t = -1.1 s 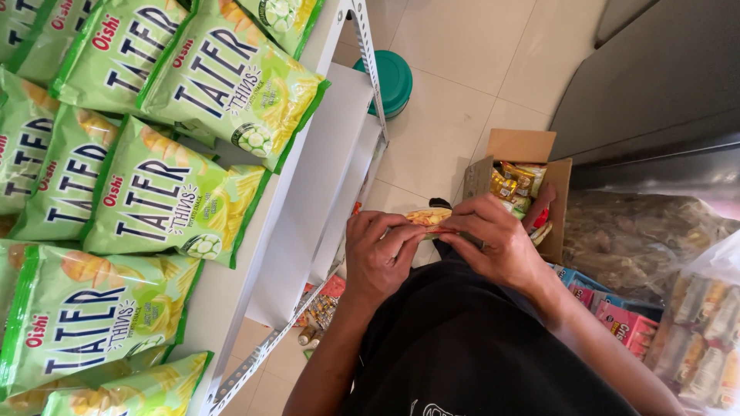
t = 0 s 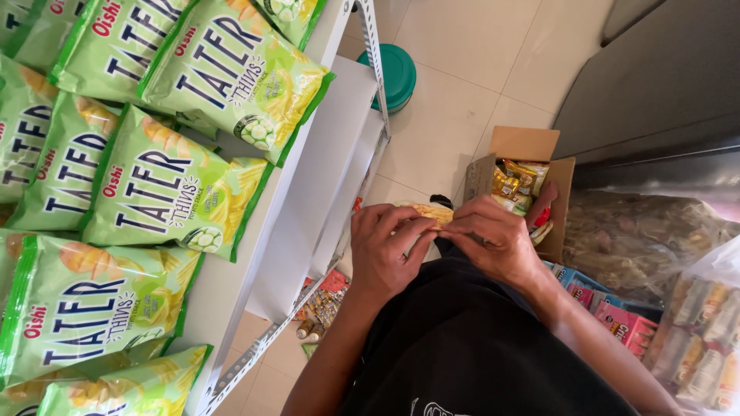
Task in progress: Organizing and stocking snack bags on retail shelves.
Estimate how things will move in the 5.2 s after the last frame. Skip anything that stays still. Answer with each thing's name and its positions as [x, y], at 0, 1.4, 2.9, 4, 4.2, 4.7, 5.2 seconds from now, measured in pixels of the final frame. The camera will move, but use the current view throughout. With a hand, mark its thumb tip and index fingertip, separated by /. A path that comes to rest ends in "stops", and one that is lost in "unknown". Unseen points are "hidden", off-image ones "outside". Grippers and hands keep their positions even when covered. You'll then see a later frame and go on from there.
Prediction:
small yellow-green snack packet: [429, 217] [431, 232] [433, 238] [425, 227] stops
left hand: [435, 231]/[434, 222] [427, 230]/[427, 226] [424, 229]/[428, 220] [417, 226]/[411, 216] [422, 224]/[418, 218] [426, 228]/[427, 214] [424, 229]/[428, 221]
right hand: [446, 230]/[447, 230] [450, 229]/[447, 223] [450, 225]/[446, 224] [445, 226]/[440, 226] [441, 226]/[435, 226] stops

